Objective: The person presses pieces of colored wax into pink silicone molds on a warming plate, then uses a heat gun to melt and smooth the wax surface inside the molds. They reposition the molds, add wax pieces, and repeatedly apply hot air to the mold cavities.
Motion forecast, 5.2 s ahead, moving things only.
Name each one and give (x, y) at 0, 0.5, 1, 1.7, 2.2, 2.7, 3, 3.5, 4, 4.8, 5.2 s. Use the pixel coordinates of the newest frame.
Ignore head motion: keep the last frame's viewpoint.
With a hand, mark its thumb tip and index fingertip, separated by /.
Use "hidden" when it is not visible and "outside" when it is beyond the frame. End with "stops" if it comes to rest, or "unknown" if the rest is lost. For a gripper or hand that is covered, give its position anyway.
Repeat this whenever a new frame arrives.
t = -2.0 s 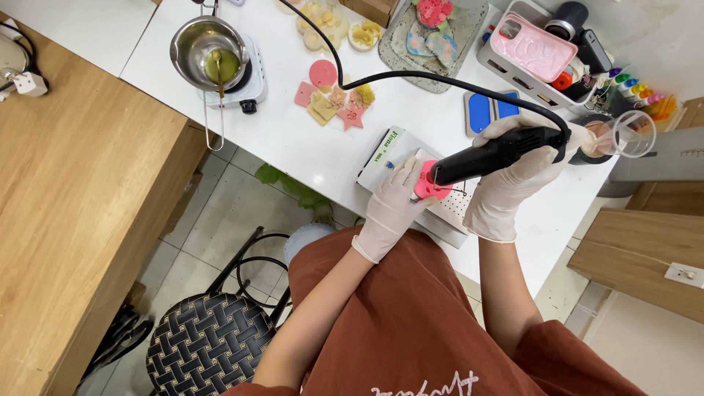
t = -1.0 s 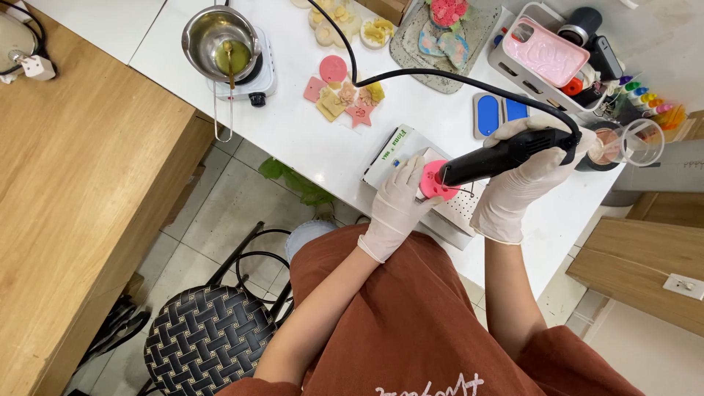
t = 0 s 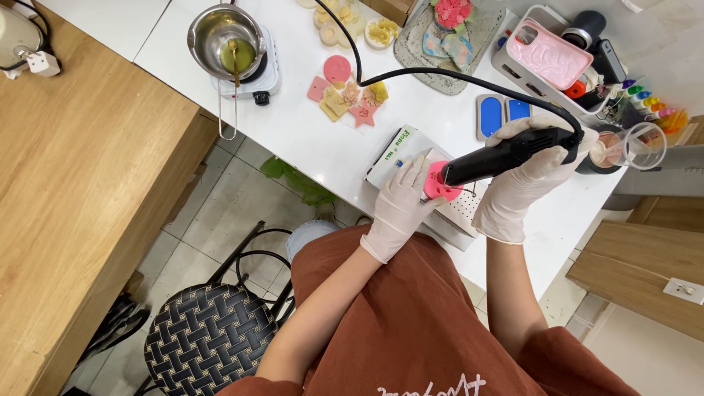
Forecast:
black heat gun: (508, 154) (507, 154) (505, 131) (509, 120) (507, 120) (503, 118) (500, 119) stops
left hand: (443, 201)/(425, 157) (443, 201)/(425, 158) (442, 201)/(424, 154) (439, 194)/(416, 159) (455, 173)/(410, 138) (446, 174)/(405, 138) (450, 171)/(408, 136) (442, 184)/(401, 147) (433, 193)/(407, 158) (428, 179)/(405, 150) (384, 182)/(374, 165)
right hand: (564, 152)/(536, 128) (564, 151)/(541, 128) (569, 101)/(535, 101) (573, 82)/(543, 82) (570, 81)/(541, 85) (566, 82)/(534, 85) (563, 82)/(532, 86) (566, 83)/(541, 84) (563, 83)/(531, 88) (559, 86)/(530, 90) (557, 87)/(526, 94)

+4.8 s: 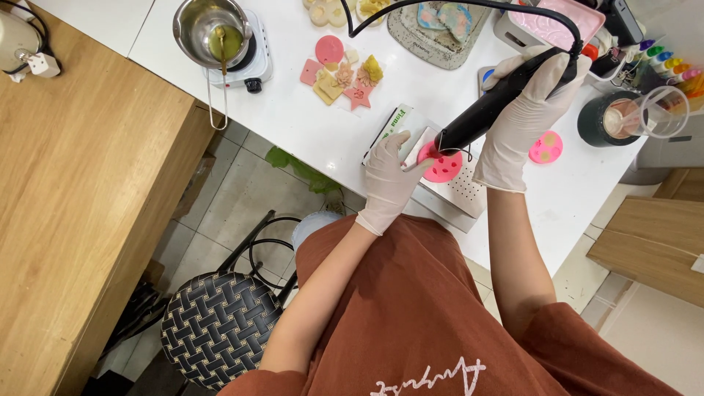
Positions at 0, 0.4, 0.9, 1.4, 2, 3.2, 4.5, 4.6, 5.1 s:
black heat gun: (502, 100) (499, 102) (502, 106) (507, 102) (504, 102) (504, 103) (512, 110) stops
left hand: (429, 165)/(404, 135) (384, 169)/(372, 152) (390, 169)/(382, 164) (409, 162)/(404, 159) (424, 169)/(424, 157) (417, 167)/(410, 152) (418, 170)/(433, 150) (419, 171)/(433, 151) (428, 168)/(436, 152)
right hand: (564, 58)/(534, 64) (563, 60)/(530, 68) (568, 65)/(533, 71) (574, 64)/(539, 71) (568, 65)/(534, 72) (562, 68)/(539, 72) (568, 75)/(548, 66) (568, 75)/(548, 67) (562, 83)/(540, 73)

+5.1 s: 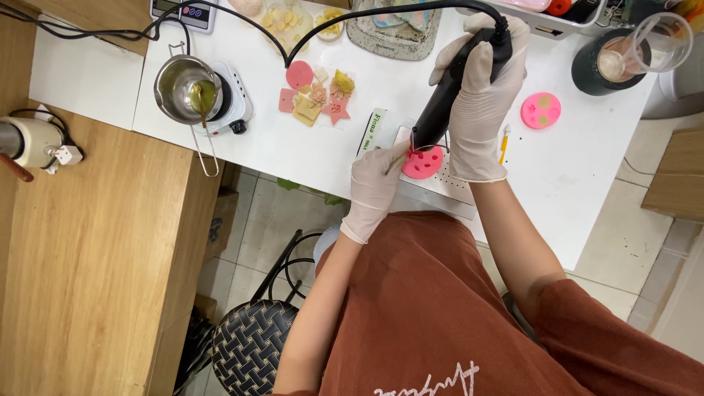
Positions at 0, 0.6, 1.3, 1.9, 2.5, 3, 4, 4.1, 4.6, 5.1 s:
black heat gun: (452, 87) (457, 90) (457, 91) (460, 88) (455, 88) (457, 90) (452, 93) (453, 92) (456, 85) (437, 93)
left hand: (404, 157)/(409, 139) (407, 154)/(412, 133) (415, 165)/(409, 130) (393, 143)/(397, 133) (398, 155)/(390, 153) (397, 147)/(383, 143) (396, 163)/(392, 156) (399, 159)/(394, 155) (400, 157)/(394, 155) (401, 153)/(395, 150)
right hand: (488, 44)/(473, 35) (490, 49)/(474, 43) (489, 52)/(474, 42) (495, 48)/(476, 41) (484, 49)/(469, 42) (485, 48)/(470, 44) (482, 51)/(466, 47) (483, 51)/(465, 46) (503, 55)/(471, 44) (484, 70)/(448, 55)

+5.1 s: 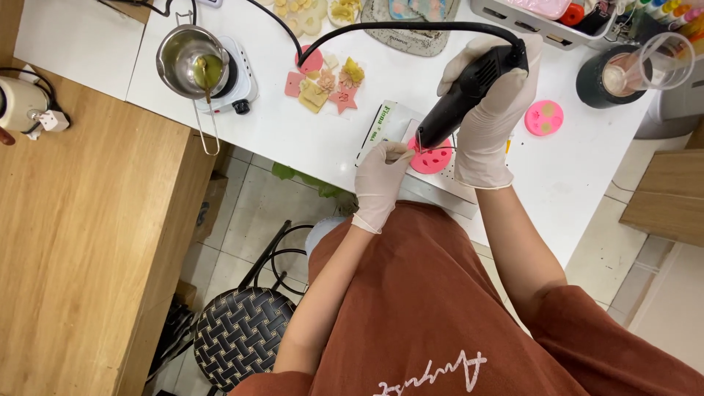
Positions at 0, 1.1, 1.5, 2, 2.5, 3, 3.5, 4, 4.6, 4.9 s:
black heat gun: (466, 96) (464, 102) (471, 103) (483, 102) (490, 100) (485, 97) (484, 96) (480, 99) stops
thin metal pick: hidden hidden hidden hidden (404, 155) (410, 160) (383, 165) (357, 171) (346, 177) (346, 177)
left hand: (411, 153)/(405, 149) (349, 139)/(343, 136) (354, 128)/(344, 119) (356, 125)/(352, 124) (415, 155)/(412, 149) (426, 159)/(423, 143) (420, 171)/(396, 136) (366, 163)/(370, 152) (354, 161)/(367, 156) (355, 160)/(366, 156)
right hand: (522, 76)/(479, 58) (527, 75)/(480, 62) (536, 80)/(485, 67) (549, 86)/(498, 65) (568, 82)/(510, 64) (560, 78)/(502, 63) (559, 76)/(498, 58) (546, 77)/(493, 63) (550, 76)/(499, 58) (548, 82)/(496, 62)

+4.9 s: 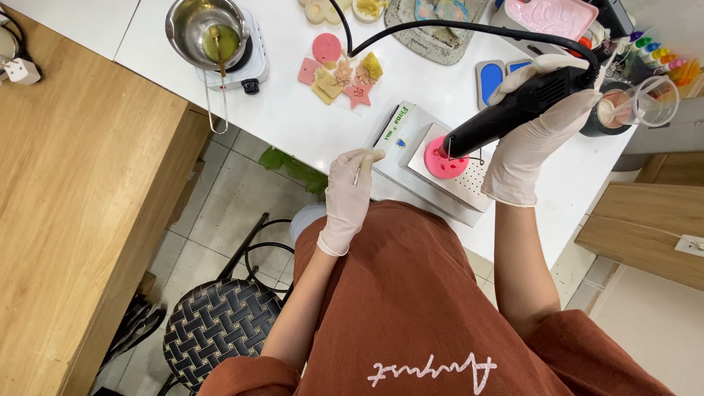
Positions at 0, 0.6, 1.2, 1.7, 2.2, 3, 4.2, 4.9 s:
black heat gun: (515, 111) (519, 113) (540, 115) (541, 112) (537, 113) (531, 112) (534, 110) (534, 107)
right hand: (593, 101)/(533, 78) (598, 108)/(535, 79) (627, 118)/(556, 81) (630, 116)/(555, 79) (617, 113)/(548, 80) (617, 112)/(545, 79) (616, 107)/(547, 75) (614, 101)/(546, 74)

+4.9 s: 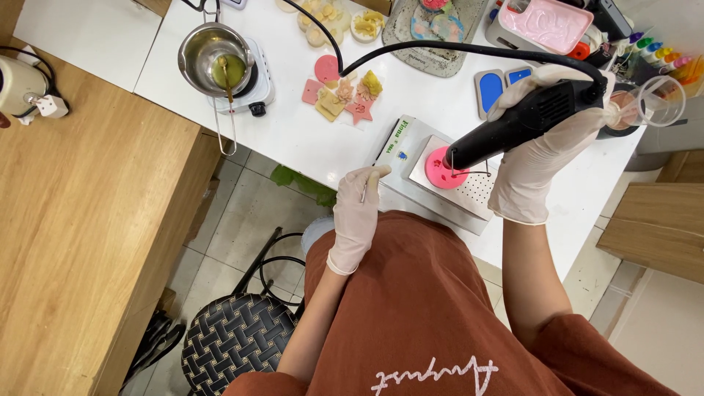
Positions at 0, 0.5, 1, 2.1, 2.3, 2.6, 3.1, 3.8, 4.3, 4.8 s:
black heat gun: (524, 121) (505, 67) (445, 69) (449, 75) (451, 76) (454, 76) (460, 80) (470, 84) (471, 85) (476, 86)
right hand: (599, 113)/(534, 88) (590, 32)/(520, 27) outside/(444, 16) outside/(454, 20) (493, 3)/(464, 21) (498, 1)/(464, 19) (510, 6)/(475, 25) (527, 12)/(491, 29) (535, 16)/(496, 33) (545, 23)/(501, 34)

